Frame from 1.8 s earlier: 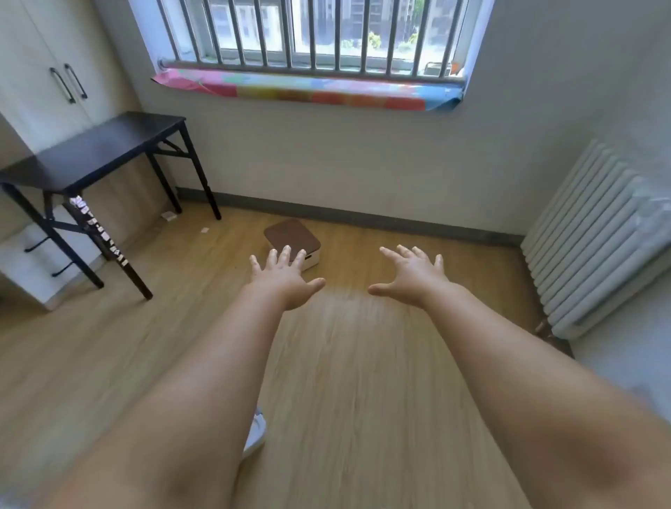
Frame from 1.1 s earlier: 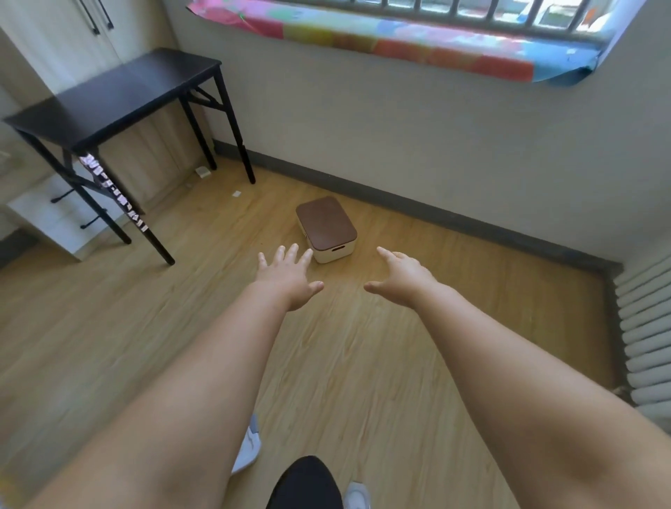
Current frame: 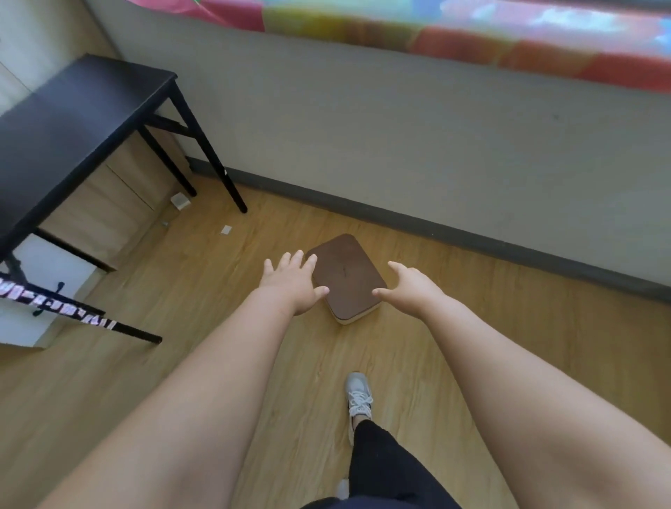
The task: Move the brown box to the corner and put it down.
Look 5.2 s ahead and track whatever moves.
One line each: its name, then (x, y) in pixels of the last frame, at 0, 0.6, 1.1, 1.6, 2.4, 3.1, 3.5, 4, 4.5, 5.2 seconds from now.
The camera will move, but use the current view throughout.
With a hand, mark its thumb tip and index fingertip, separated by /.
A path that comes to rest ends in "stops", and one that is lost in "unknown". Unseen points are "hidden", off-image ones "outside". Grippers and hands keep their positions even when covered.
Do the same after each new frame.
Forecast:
brown-lidded storage box: (345, 278) (345, 278) (345, 278) (345, 278) (345, 278) (346, 277) (347, 283) (358, 261) (374, 242) (451, 253)
left hand: (326, 284)/(313, 251) (334, 205)/(328, 183) (333, 192)/(337, 178) (343, 222)/(346, 212) (336, 250)/(336, 238) (333, 249)/(328, 245) (326, 256)/(322, 256) (331, 232)/(327, 234) (345, 197)/(341, 199) (428, 194)/(425, 195)
right hand: (373, 289)/(391, 258) (371, 212)/(390, 200) (352, 205)/(375, 209) (362, 247)/(381, 255) (362, 284)/(375, 292) (365, 293)/(373, 306) (372, 294)/(381, 307) (391, 273)/(403, 288) (411, 266)/(425, 285) (491, 297)/(500, 321)

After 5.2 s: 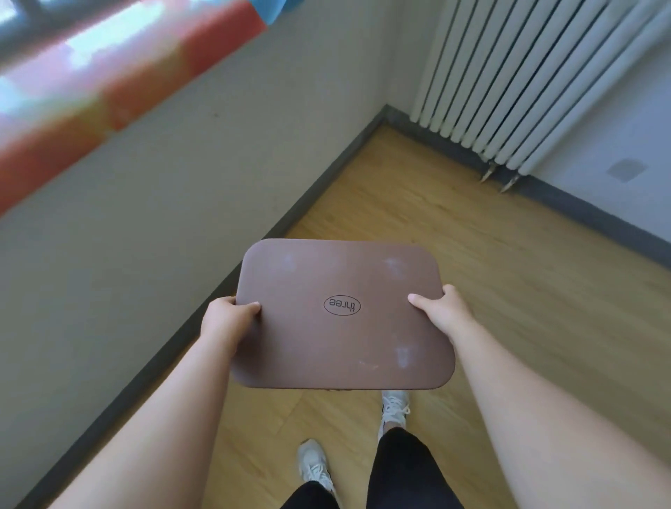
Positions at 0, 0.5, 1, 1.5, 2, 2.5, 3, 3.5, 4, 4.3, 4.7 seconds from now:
brown-lidded storage box: (343, 311) (417, 232) (438, 180) (431, 141) (422, 129) (405, 151) (382, 174) (371, 168) (365, 170) (366, 170) (365, 177)
left hand: (256, 303)/(251, 304) (355, 219)/(346, 221) (388, 166)/(376, 171) (387, 124)/(381, 133) (394, 115)/(388, 125) (380, 143)/(374, 151) (364, 170)/(359, 176) (359, 169)/(353, 172) (358, 171)/(348, 173) (358, 171)/(347, 174) (366, 160)/(350, 162)
right hand: (408, 296)/(428, 296) (486, 201)/(500, 204) (499, 142)/(511, 144) (479, 95)/(492, 94) (457, 76)/(462, 75) (426, 107)/(431, 104) (395, 138)/(399, 134) (385, 137)/(386, 130) (381, 140)/(380, 127) stops

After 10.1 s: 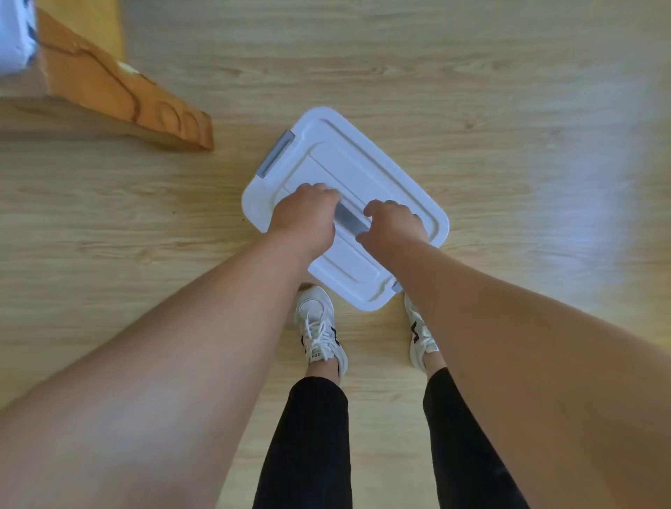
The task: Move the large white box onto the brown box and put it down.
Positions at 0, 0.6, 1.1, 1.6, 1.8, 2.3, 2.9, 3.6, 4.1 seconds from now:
large white box with grey handle: (345, 210) (345, 210) (346, 211) (356, 204) (381, 197) outside hidden hidden hidden
left hand: (323, 215)/(333, 196) (320, 214)/(337, 200) (326, 208)/(338, 196) (330, 207)/(343, 190) (358, 199)/(367, 177) unknown
right hand: (368, 231)/(370, 213) (355, 224)/(362, 210) (346, 227)/(360, 211) (377, 209)/(378, 198) (417, 199)/(413, 181) unknown

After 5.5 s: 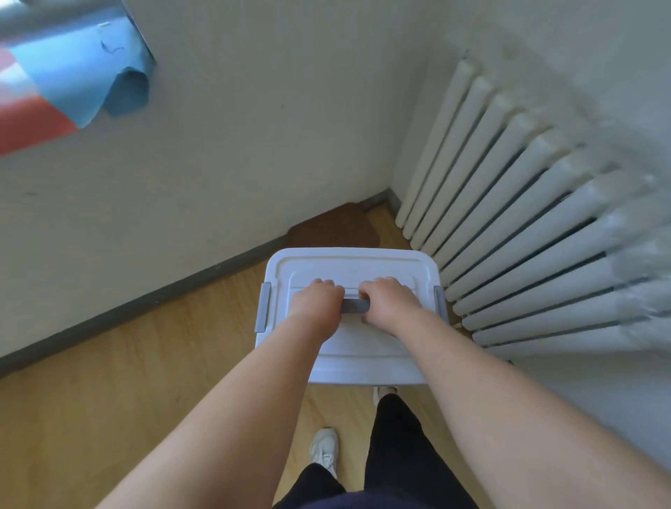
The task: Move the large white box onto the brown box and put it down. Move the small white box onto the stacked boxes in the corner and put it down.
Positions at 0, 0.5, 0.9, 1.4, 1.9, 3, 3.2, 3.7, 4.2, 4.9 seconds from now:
large white box with grey handle: (351, 312) (364, 235) (344, 218) (332, 209) stops
left hand: (336, 308)/(339, 296) (345, 254)/(347, 246) (333, 235)/(334, 230) (323, 222)/(325, 219) (322, 218)/(325, 213) (337, 228)/(324, 209) (336, 247)/(323, 216) (328, 248)/(323, 218) (330, 239)/(324, 219) (360, 197)/(352, 180)
right hand: (368, 306)/(365, 303) (372, 240)/(367, 238) (357, 224)/(350, 225) (344, 215)/(337, 215) (343, 211)/(335, 210) (342, 225)/(344, 202) (348, 240)/(343, 207) (358, 234)/(344, 205) (351, 225)/(347, 204) (390, 195)/(385, 174)

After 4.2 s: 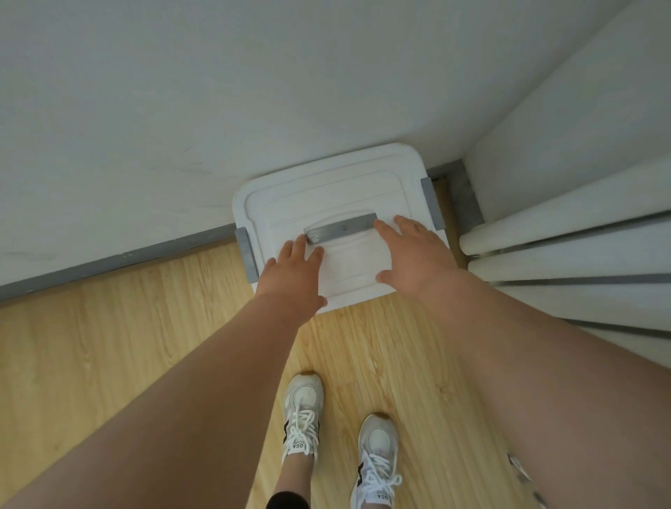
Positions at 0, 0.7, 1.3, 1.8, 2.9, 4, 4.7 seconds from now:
left hand: (324, 294)/(319, 238) (463, 370)/(435, 252) unknown
right hand: (378, 272)/(378, 215) (618, 400)/(600, 258) unknown

